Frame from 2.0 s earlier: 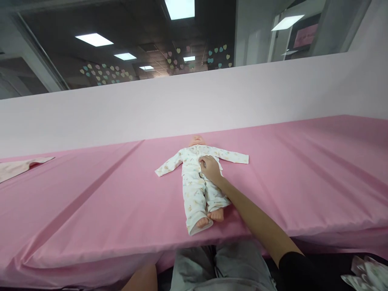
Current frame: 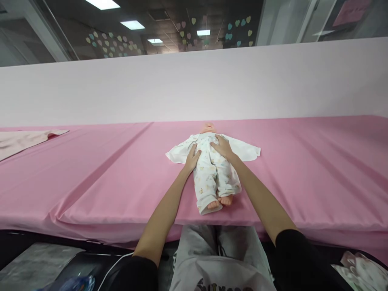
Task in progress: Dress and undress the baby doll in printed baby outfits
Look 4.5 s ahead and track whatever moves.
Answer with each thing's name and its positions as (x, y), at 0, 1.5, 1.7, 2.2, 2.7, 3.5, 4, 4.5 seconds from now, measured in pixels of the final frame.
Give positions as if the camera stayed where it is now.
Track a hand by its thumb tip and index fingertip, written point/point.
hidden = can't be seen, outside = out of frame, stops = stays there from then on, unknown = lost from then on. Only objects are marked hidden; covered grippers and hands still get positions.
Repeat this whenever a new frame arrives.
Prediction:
printed baby pants: (214, 172) (215, 184) (215, 188) (219, 195) (222, 202) (223, 215) (226, 233) (230, 263)
left hand: (200, 150)/(198, 143) (213, 180)/(208, 182) (216, 208)/(209, 181) (215, 205)/(212, 193) (211, 212)/(217, 210) (227, 237)/(220, 234) (233, 262)/(220, 261) (218, 269)/(206, 275)
right hand: (211, 144)/(213, 137) (220, 176)/(219, 171) (217, 193)/(223, 173) (224, 201)/(225, 186) (232, 200)/(228, 200) (237, 223)/(224, 209) (245, 240)/(232, 226) (262, 273)/(253, 266)

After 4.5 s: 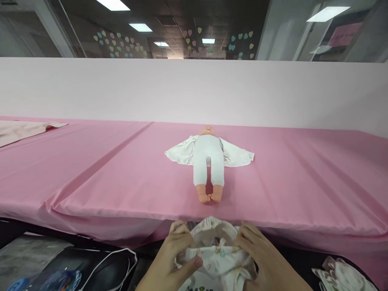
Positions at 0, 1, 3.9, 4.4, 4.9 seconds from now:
printed baby pants: (215, 255) (221, 236) outside hidden hidden
left hand: (204, 256)/(193, 263) (212, 275)/(207, 236) (241, 290)/(245, 253) (194, 144)/(184, 141) (188, 149)/(182, 141)
right hand: (243, 263)/(235, 256) (215, 255)/(225, 235) unknown

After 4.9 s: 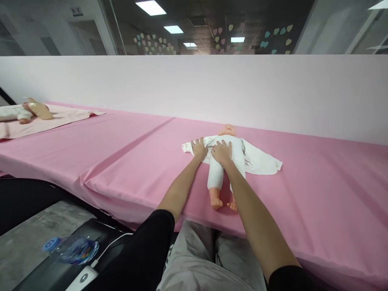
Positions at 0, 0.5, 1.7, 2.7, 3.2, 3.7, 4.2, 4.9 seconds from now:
left hand: (206, 147)/(202, 139) (202, 148)/(202, 145) (202, 149)/(196, 146) (200, 148)/(196, 144) (203, 148)/(199, 149) (201, 150)/(195, 141) (196, 151)/(193, 143) (196, 150)/(197, 144)
right hand: (213, 148)/(213, 148) (207, 150)/(207, 146) (205, 145)/(206, 142) (202, 147)/(201, 146) (205, 145)/(204, 146) (207, 145)/(206, 144) (211, 144)/(209, 141) (212, 143)/(209, 139)

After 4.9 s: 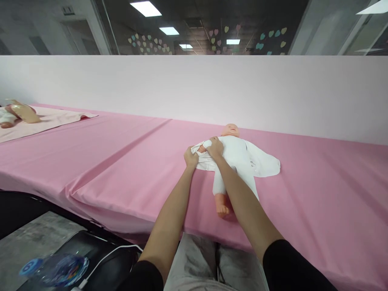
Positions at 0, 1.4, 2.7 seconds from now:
left hand: (195, 155)/(196, 147) (221, 153)/(218, 150) (218, 157)/(215, 149)
right hand: (211, 147)/(208, 142) (232, 134)/(227, 132) (249, 152)/(245, 149)

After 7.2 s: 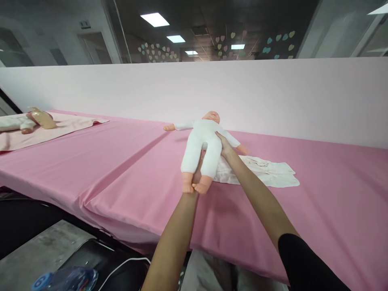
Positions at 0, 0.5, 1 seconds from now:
baby doll with white body: (204, 136) (196, 139) (188, 142)

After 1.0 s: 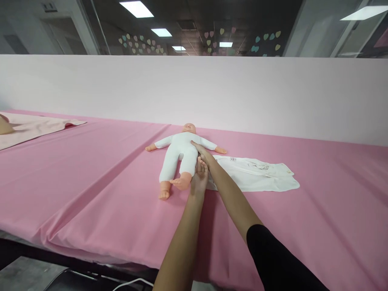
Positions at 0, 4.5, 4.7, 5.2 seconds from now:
baby doll with white body: (183, 146) (230, 188) stops
printed baby shirt: (252, 175) (297, 283) outside outside

